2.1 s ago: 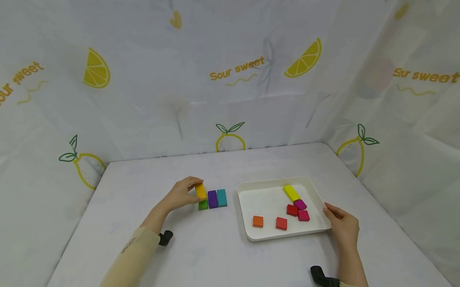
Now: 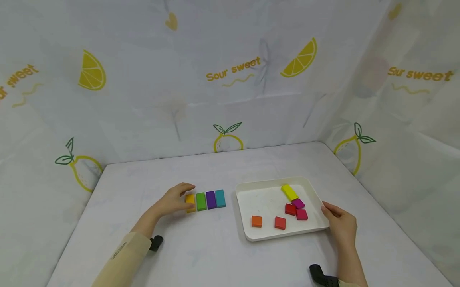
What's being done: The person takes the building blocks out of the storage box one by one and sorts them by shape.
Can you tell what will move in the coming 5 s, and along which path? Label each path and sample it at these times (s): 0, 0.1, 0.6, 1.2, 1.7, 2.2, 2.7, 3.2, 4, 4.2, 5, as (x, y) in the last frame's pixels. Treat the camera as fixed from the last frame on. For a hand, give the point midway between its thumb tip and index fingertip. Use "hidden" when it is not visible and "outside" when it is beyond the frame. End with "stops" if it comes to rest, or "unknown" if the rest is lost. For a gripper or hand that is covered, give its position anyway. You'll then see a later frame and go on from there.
yellow rectangular block: (290, 192) (290, 192) (290, 192) (290, 192) (290, 192) (290, 192) (291, 193) (290, 194) (289, 193) (289, 191) (241, 185)
left hand: (200, 197) (203, 194) (242, 184) (295, 185) (304, 191) (305, 193) (302, 197) (300, 197) (296, 194) (296, 192) (247, 188)

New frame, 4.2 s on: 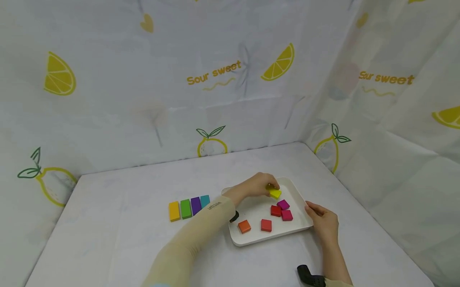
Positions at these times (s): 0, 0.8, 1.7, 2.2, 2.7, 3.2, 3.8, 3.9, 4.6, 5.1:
yellow rectangular block: (274, 192) (226, 189) (163, 205) (155, 213) (157, 215) (156, 214) stops
left hand: (281, 192) (232, 191) (171, 206) (163, 213) (163, 217) (165, 210) (164, 211) (164, 211) (165, 210) (196, 194)

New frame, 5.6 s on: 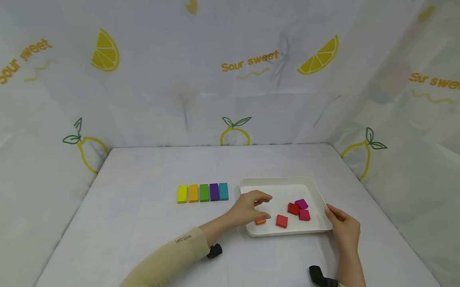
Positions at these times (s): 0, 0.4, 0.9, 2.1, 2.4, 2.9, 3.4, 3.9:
orange square block: (260, 220) (260, 220) hidden (263, 219) (263, 218) (259, 209) (231, 205) (226, 210)
left hand: (276, 209) (277, 216) (277, 215) (271, 215) (272, 216) (269, 208) (242, 204) (238, 210)

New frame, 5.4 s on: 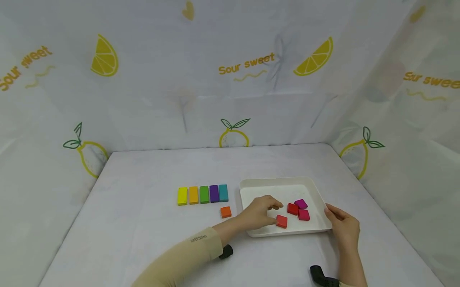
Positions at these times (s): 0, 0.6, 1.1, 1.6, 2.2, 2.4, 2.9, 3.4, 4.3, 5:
coral red square block: (282, 222) (282, 221) (282, 222) (282, 222) (258, 207) (232, 201) (215, 210) (215, 213) stops
left hand: (286, 215) (292, 221) (290, 221) (289, 220) (264, 207) (238, 199) (221, 210) (222, 213) (222, 213) (271, 204)

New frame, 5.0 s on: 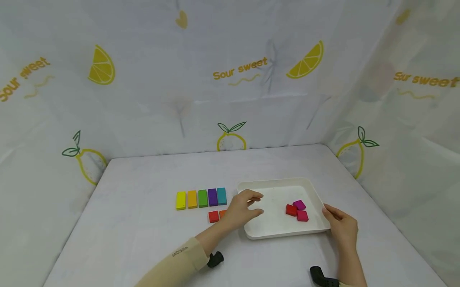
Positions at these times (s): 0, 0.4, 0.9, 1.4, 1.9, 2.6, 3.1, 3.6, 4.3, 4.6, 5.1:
dark red square block: (291, 210) (291, 210) (291, 210) (291, 210) (291, 210) (264, 193) (213, 193) (202, 210) (201, 217) stops
left hand: (268, 205) (297, 207) (302, 206) (299, 209) (299, 210) (270, 192) (218, 192) (209, 210) (208, 216) stops

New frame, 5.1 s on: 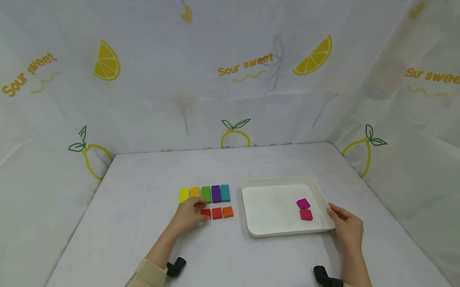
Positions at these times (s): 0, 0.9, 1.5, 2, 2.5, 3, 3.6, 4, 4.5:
magenta square block: (303, 203) (303, 203) (303, 203) (303, 203) (304, 202) (304, 203) (301, 196) (288, 186) (241, 181)
left hand: (214, 212) (274, 195) (307, 202) (316, 198) (314, 199) (311, 201) (308, 195) (296, 185) (248, 180)

